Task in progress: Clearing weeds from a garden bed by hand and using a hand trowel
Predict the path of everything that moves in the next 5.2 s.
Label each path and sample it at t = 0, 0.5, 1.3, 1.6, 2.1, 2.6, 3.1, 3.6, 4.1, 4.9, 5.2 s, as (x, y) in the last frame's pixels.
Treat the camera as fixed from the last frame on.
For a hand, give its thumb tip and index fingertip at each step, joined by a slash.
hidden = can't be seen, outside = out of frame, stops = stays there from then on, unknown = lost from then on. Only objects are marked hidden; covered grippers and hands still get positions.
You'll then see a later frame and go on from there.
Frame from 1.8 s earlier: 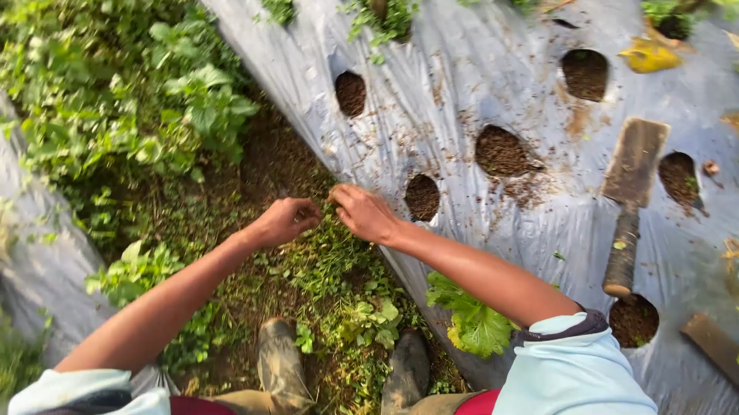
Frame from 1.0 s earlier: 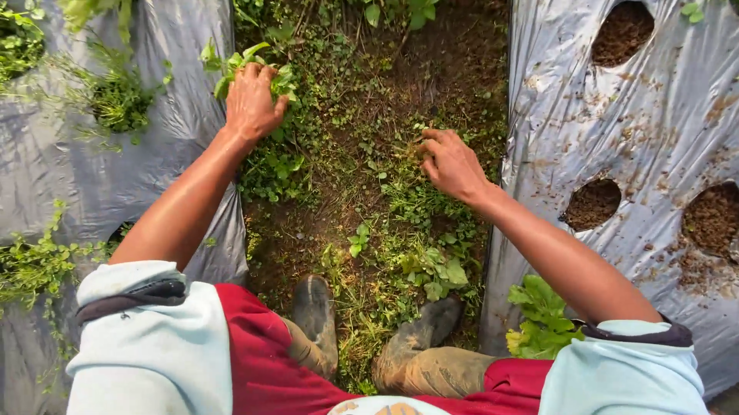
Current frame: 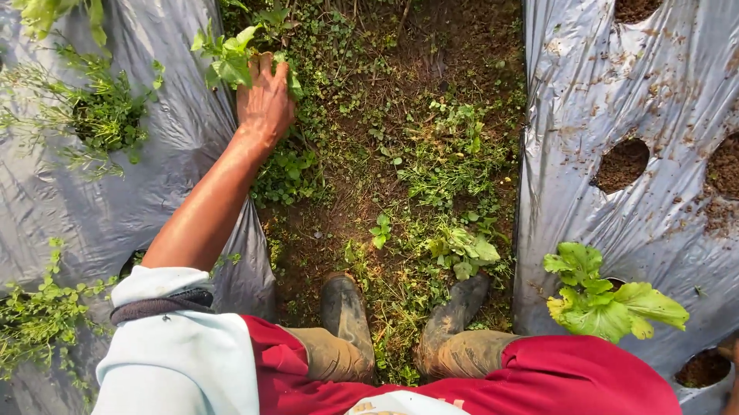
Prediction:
flat-bladed hand trowel: hidden (718, 320) (347, 114) (350, 105) (436, 91) (333, 138) (350, 144) (349, 148) (344, 158) (357, 178) (369, 183)
broad-leaved weed clump: (240, 62) (232, 72) (224, 72) (227, 71) (369, 114) (394, 125) stops
left hand: (279, 97)/(283, 62) (259, 83)/(256, 89) (247, 81)/(260, 92) (257, 82)/(256, 75) (354, 122)/(358, 70) (254, 128)/(257, 124) (285, 111)/(285, 108) (284, 149)/(290, 128) (302, 145)/(305, 141) (308, 182)/(313, 182) (290, 178)/(299, 157)

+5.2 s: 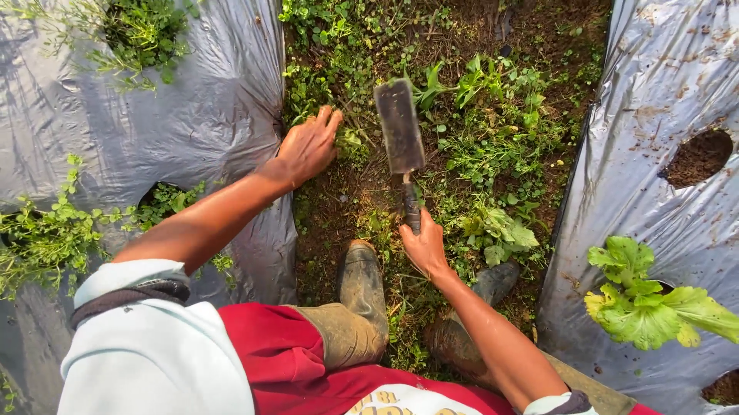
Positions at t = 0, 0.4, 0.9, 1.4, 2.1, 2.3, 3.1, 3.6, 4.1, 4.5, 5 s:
flat-bladed hand trowel: (404, 157) (417, 155) (398, 155) (416, 139) (416, 138) (396, 139) (421, 97) (364, 113) (397, 63) (366, 67) (393, 102)
handful of small weeds: hidden hidden hidden hidden (316, 105) (298, 105) (321, 63) (304, 9) outside outside (321, 26)
left hand: (321, 140)/(333, 119) (328, 140)/(332, 142) (319, 129)/(320, 139) (316, 153)/(324, 131) (314, 91)/(311, 103) (307, 132)/(310, 125) (314, 77)/(314, 69) (277, 31)/(286, 13) (280, 28)/(287, 7) (271, 26)/outside (307, 9)/(302, 3)
right hand: (404, 232)/(404, 220) (409, 232)/(410, 222) (410, 229)/(409, 217) (417, 213)/(418, 203) (417, 211)/(415, 200) (405, 219)/(407, 208) (391, 170)/(400, 165) (371, 181)/(372, 177) (377, 137)/(383, 137) (357, 138)/(362, 136) (388, 174)/(391, 171)

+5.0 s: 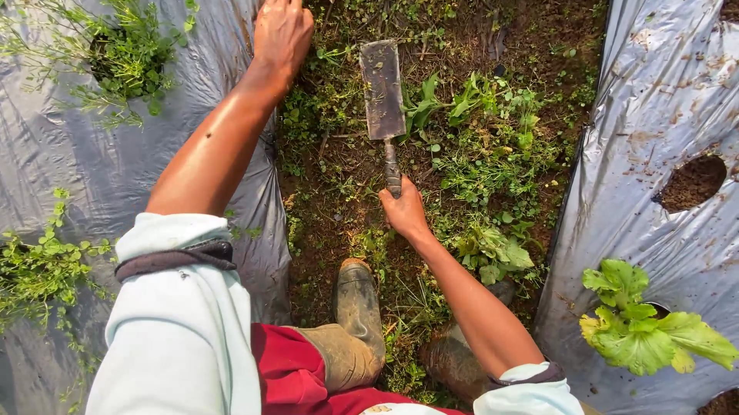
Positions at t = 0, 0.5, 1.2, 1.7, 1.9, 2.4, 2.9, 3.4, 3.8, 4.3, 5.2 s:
flat-bladed hand trowel: (386, 121) (394, 130) (419, 120) (396, 127) (407, 126) (451, 117) (436, 139) (443, 141) (368, 139) (368, 148) (453, 106)
handful of small weeds: (312, 48) (325, 73) (342, 112) (329, 117) (352, 137) (408, 105) (408, 111) (408, 111) (408, 111) (408, 111) hidden
left hand: (298, 27)/(292, 21) (344, 87)/(326, 41) (328, 123)/(329, 105) (317, 108)/(318, 116) (327, 132)/(358, 124) (417, 127)/(401, 86) (310, 147)/(308, 144) (309, 161)/(313, 165) (307, 175)/(303, 179) (295, 167)/(295, 169) (353, 129)/(357, 103)
right hand: (382, 193)/(385, 189) (386, 202)/(389, 196) (403, 207)/(405, 194) (389, 213)/(389, 201) (395, 212)/(397, 202) (410, 197)/(419, 196) (406, 217)/(410, 210) (419, 203)/(420, 203) (374, 205)/(374, 207) (373, 224)/(374, 223) (409, 170)/(410, 169)

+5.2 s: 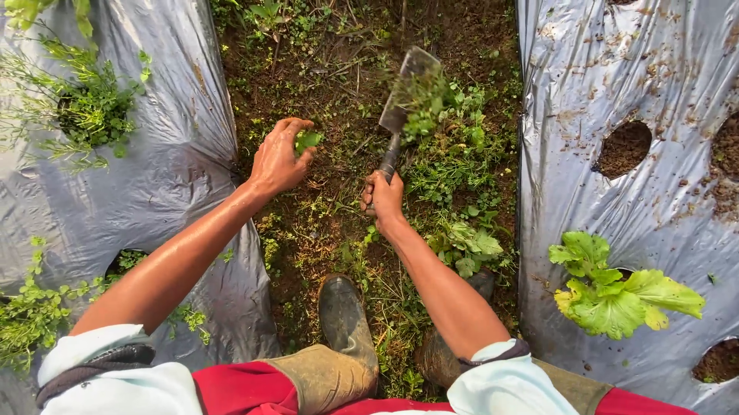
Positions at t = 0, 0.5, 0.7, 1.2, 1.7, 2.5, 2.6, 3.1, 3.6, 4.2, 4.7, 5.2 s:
flat-bladed hand trowel: (398, 115) (323, 113) (273, 108) (272, 65) (319, 65) (402, 108) (401, 119) (391, 114) (360, 111) (356, 118) (362, 116) (367, 119)
small green leaf sprig: (307, 141) (252, 103) (233, 103) (236, 126) (234, 141) (271, 139) (274, 141) (269, 140) (273, 140) (288, 144) (294, 168) (289, 164)
left hand: (309, 148)/(310, 125) (257, 111)/(257, 91) (243, 111)/(240, 91) (246, 132)/(242, 114) (243, 146)/(240, 128) (278, 144)/(279, 129) (279, 147)/(281, 132) (275, 147)/(275, 132) (276, 146)/(279, 131) (293, 149)/(295, 133) (300, 172)/(303, 153) (297, 170)/(297, 150)
right hand: (370, 179)/(370, 178) (332, 181)/(332, 179) (306, 169)/(305, 164) (294, 130)/(295, 131) (315, 134)/(316, 133) (368, 164)/(366, 164) (367, 176)/(365, 178) (367, 178)/(372, 174) (347, 175)/(352, 175) (360, 191)/(362, 192) (359, 182)/(365, 179) (368, 188)/(370, 187)

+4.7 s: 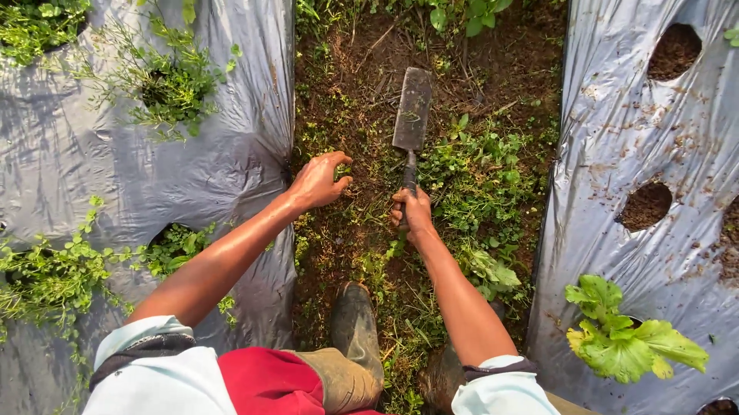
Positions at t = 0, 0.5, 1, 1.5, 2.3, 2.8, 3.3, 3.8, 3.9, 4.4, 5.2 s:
flat-bladed hand trowel: (409, 136) (415, 140) (428, 150) (418, 154) (553, 26) (513, 18) (521, 32) (559, 3) outside (514, 36) (514, 42)
small green leaf sprig: (342, 172) (337, 168) (340, 168) (347, 192) hidden hidden hidden hidden hidden hidden hidden
leafy weed stalk: hidden hidden hidden hidden outside outside outside outside outside outside (388, 155)
left hand: (345, 176)/(351, 160) (342, 175)/(344, 156) (341, 168)/(343, 154) (343, 177)/(351, 146) (393, 86)/(408, 63) (502, 31)/(537, 14) (439, 8)/(446, 2) outside outside (407, 15)/(404, 20) (434, 69)/(465, 60)
right hand: (395, 196)/(400, 194) (404, 203)/(405, 202) (409, 207)/(408, 208) (401, 216)/(402, 218) (541, 91)/(553, 90) (503, 100)/(519, 84) (505, 105)/(511, 99) (517, 84)/(526, 76) (522, 71)/(530, 65) (515, 107)/(515, 101) (509, 112)/(508, 111)

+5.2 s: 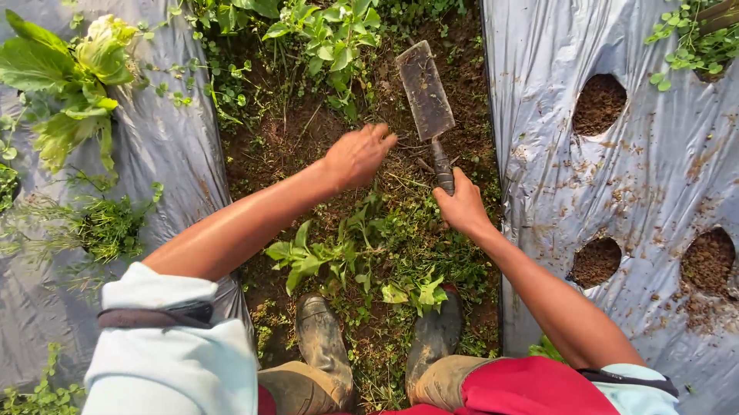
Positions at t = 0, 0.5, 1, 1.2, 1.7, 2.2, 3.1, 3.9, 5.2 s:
flat-bladed hand trowel: (433, 121) (391, 104) (389, 65) (388, 86) (405, 42) (389, 110) (391, 91) (401, 58) (434, 88)
tall flowering weed bunch: (329, 37) (302, 83) (303, 101) (304, 103) (308, 105) (306, 108) (274, 88) (283, 124) (373, 216)
left hand: (364, 153)/(394, 138) (314, 88)/(322, 83) (328, 111)/(331, 110) (331, 106)/(333, 108) (329, 114)/(333, 117) (324, 113)/(324, 130) (310, 72)/(329, 40) (308, 116)/(306, 120) (348, 73)/(369, 48)
right hand: (439, 190)/(441, 184) (421, 168)/(420, 161) (424, 131)/(429, 111) (431, 144)/(434, 128) (431, 123)/(440, 94) (416, 167)/(423, 155) (418, 155)/(421, 151) (422, 143)/(426, 127) (419, 160)/(424, 157)

